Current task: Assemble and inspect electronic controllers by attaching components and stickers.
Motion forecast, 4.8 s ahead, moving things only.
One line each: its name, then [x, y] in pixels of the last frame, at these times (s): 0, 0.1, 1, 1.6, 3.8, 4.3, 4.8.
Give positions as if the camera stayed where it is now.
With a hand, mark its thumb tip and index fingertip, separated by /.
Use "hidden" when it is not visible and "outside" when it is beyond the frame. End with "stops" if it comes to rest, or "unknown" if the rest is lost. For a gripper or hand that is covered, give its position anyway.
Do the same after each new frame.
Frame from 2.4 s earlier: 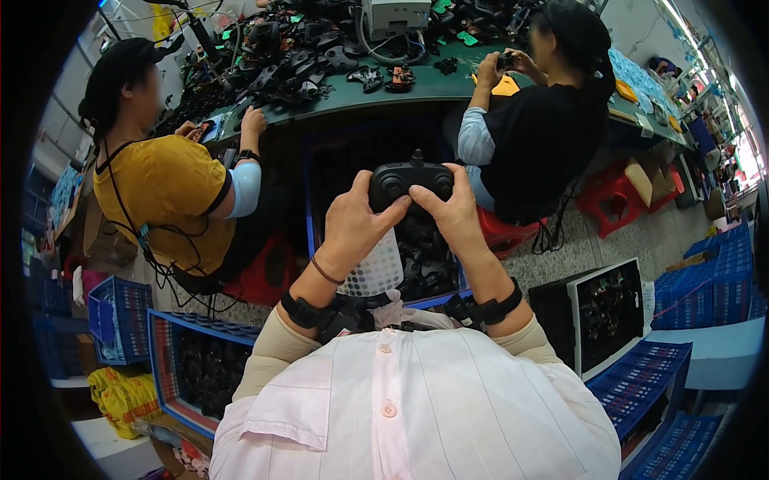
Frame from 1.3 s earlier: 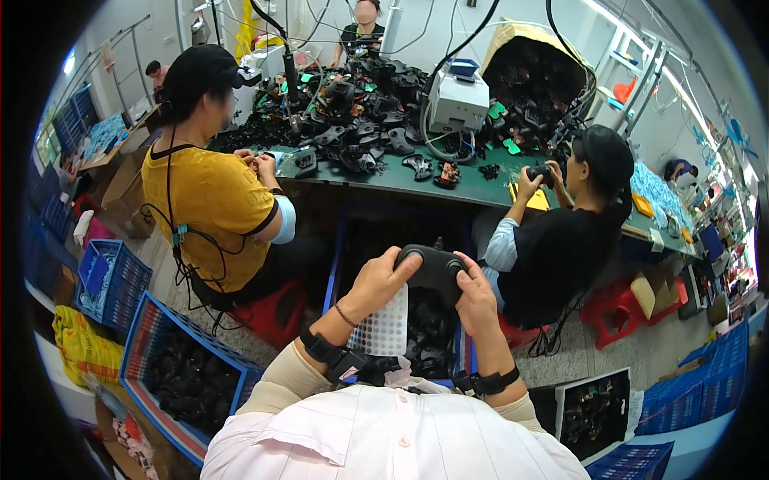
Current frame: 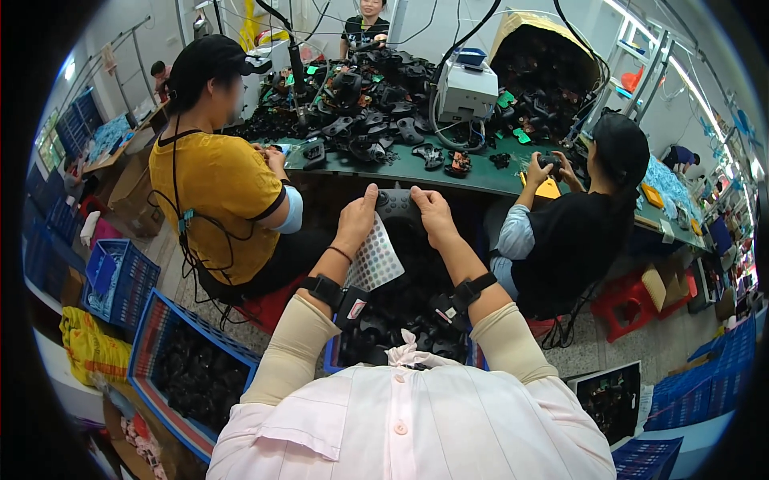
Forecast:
black game controller: [395, 203] [399, 202] [394, 197] [385, 195] [404, 156] [401, 152] [413, 160]
black game controller: hidden hidden hidden hidden hidden [348, 48] [318, 125]
sheet of round stickers: [376, 258] [379, 257] [375, 253] [366, 250] [341, 97] [351, 92] [332, 218]
left hand: [377, 185]/[373, 213] [378, 182]/[375, 211] [378, 184]/[369, 206] [372, 192]/[367, 204] [338, 63]/[341, 65] [349, 55]/[358, 51] [309, 139]/[323, 141]
right hand: [413, 189]/[413, 195] [417, 188]/[415, 191] [409, 190]/[406, 183] [392, 202]/[390, 201] [401, 169]/[414, 172] [404, 167]/[418, 171] [415, 167]/[419, 175]

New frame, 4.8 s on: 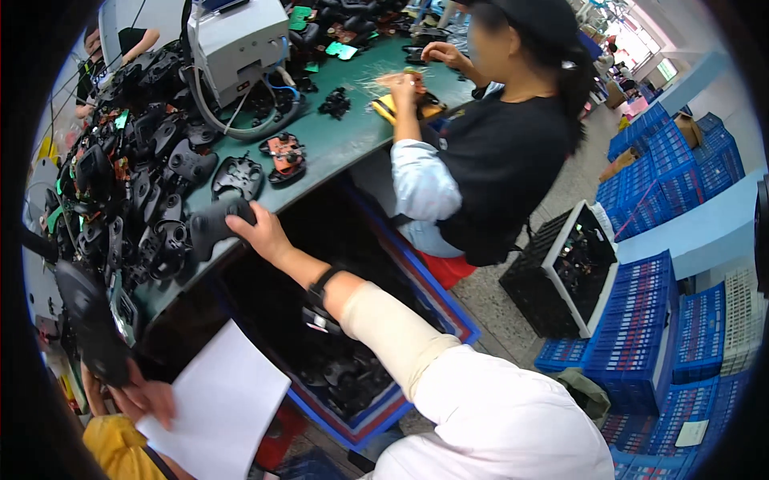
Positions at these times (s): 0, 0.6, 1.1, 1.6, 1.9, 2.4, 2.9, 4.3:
black game controller: [220, 224] [170, 267] stops
black game controller: [91, 318] [373, 433] [459, 432] [437, 443] [466, 426] [410, 462] [404, 457] [397, 433]
sheet of round stickers: [222, 402] outside outside outside outside outside outside outside
left hand: [105, 348]/[114, 330] [299, 416]/[322, 423] outside/[383, 437] outside/[365, 444] [444, 466]/[405, 433] outside/[335, 465] outside/[339, 467] [391, 465]/[347, 434]
right hand: [230, 224]/[242, 220] [391, 432]/[344, 390] [508, 425]/[505, 341] [508, 419]/[462, 379] [519, 412]/[487, 363] [484, 442]/[429, 391] [459, 438]/[423, 378] unknown

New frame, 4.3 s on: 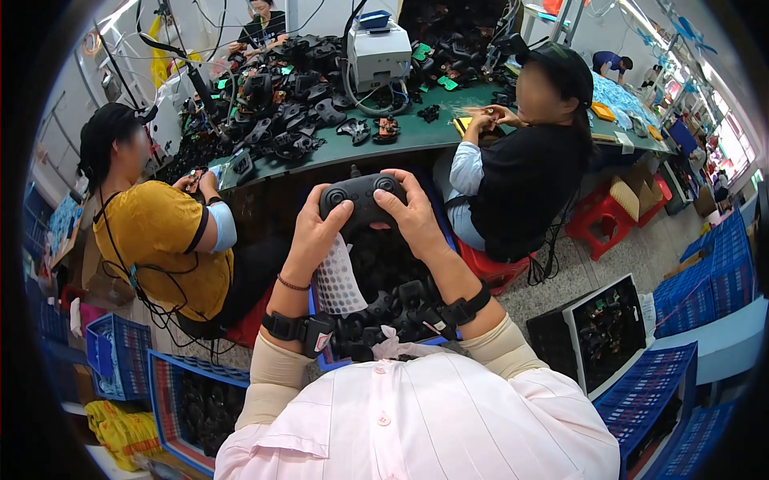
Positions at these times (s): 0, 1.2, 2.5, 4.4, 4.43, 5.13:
black game controller: [363, 199] [368, 206] [370, 212] [373, 222] stops
left hand: [348, 203]/[343, 191] [360, 205]/[347, 206] [363, 225]/[345, 205] [365, 229]/[347, 216] [365, 229]/[347, 216] [367, 232]/[344, 222]

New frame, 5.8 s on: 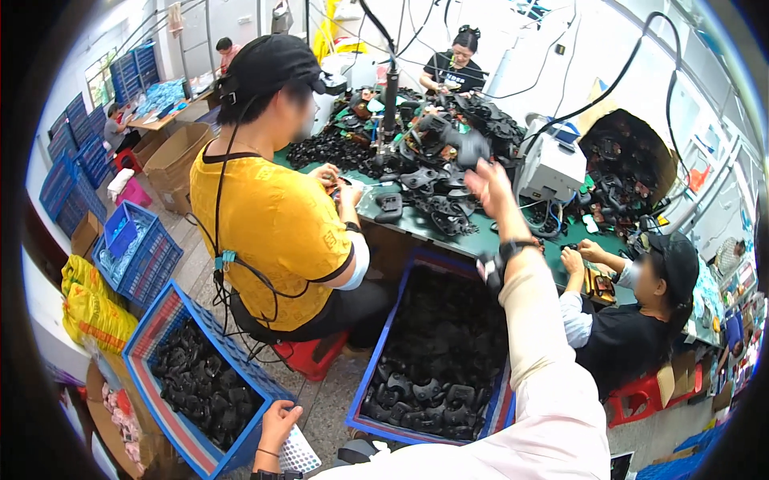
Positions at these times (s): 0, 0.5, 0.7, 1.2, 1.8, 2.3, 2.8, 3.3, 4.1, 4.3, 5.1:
sheet of round stickers: [297, 451] [325, 451] [347, 435] [463, 397] [521, 407] [523, 417] [507, 418] [514, 422] [526, 422] [518, 429] [509, 440]
left hand: [301, 409]/[292, 406] [334, 410]/[326, 403] [360, 391]/[353, 388] [469, 341]/[473, 352] [537, 370]/[537, 364] [543, 382]/[544, 378] [535, 383]/[540, 379] [538, 388]/[544, 384] [543, 396]/[549, 391] [538, 394]/[543, 390] [533, 403]/[540, 401]
right hand: [477, 163]/[480, 159] [440, 289]/[437, 284] [416, 369]/[411, 367] [496, 388]/[490, 382] [562, 389]/[566, 384] [556, 389]/[560, 387] [551, 389]/[557, 387] [554, 394]/[560, 395] [557, 399]/[563, 398] [556, 401]/[560, 400] [549, 410]/[557, 412]

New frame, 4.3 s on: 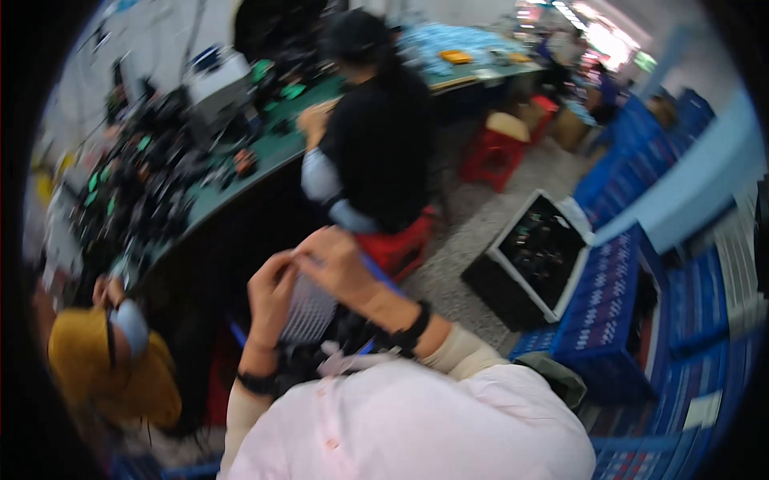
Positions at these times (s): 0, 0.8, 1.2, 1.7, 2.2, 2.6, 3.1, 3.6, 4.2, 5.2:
sheet of round stickers: [309, 308] [314, 324] [321, 327] [327, 314] [305, 357] [342, 339] [349, 325] [320, 347] [293, 360] [302, 355]
black game controller: hidden hidden hidden hidden [317, 291] [331, 300] [338, 295] [311, 293] [277, 292] [281, 288]
left hand: [295, 266]/[297, 257] [300, 276]/[302, 269] [300, 280]/[300, 270] [312, 285]/[313, 276] [287, 333]/[290, 333] [338, 315]/[324, 311] [338, 306]/[339, 313] [312, 311]/[309, 311] [279, 313]/[270, 310] [277, 305]/[269, 301]
right hand: [303, 257]/[306, 253] [310, 269]/[316, 263] [308, 274]/[310, 271] [320, 277]/[320, 271] [365, 289]/[366, 287] [391, 322]/[391, 321] [393, 309]/[394, 308] [341, 285]/[343, 286] [309, 271]/[307, 270] [315, 259]/[313, 256]

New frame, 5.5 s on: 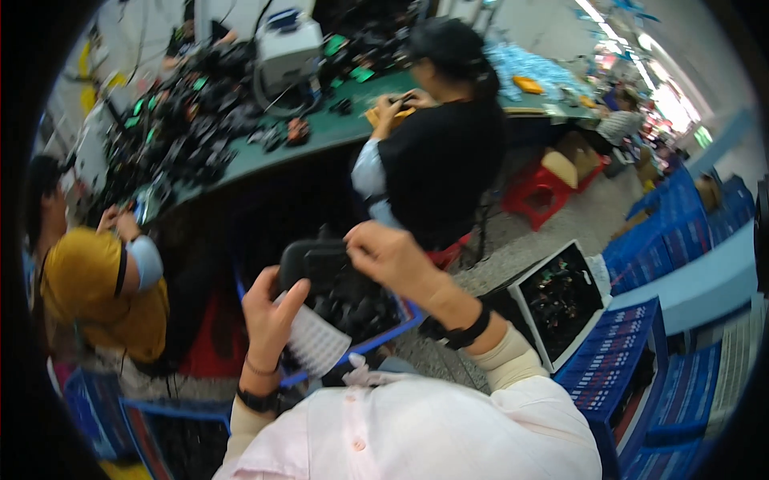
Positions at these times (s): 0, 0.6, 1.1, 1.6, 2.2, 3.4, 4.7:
sheet of round stickers: [317, 340] [333, 325] [344, 312] [339, 310] [377, 293] hidden [229, 425]
black game controller: [322, 269] [358, 261] [364, 233] [367, 241] [421, 230] hidden hidden
left hand: [304, 284]/[295, 274] [317, 276]/[304, 266] [334, 254]/[323, 234] [327, 253]/[320, 238] [377, 235]/[374, 229] [231, 384]/[232, 383] [203, 419]/[211, 417]
right hand: [357, 250]/[357, 244] [379, 236]/[381, 226] [420, 206]/[408, 193] [396, 210]/[391, 208] [434, 219]/[419, 213] [662, 189]/[679, 175] [434, 352]/[431, 344]

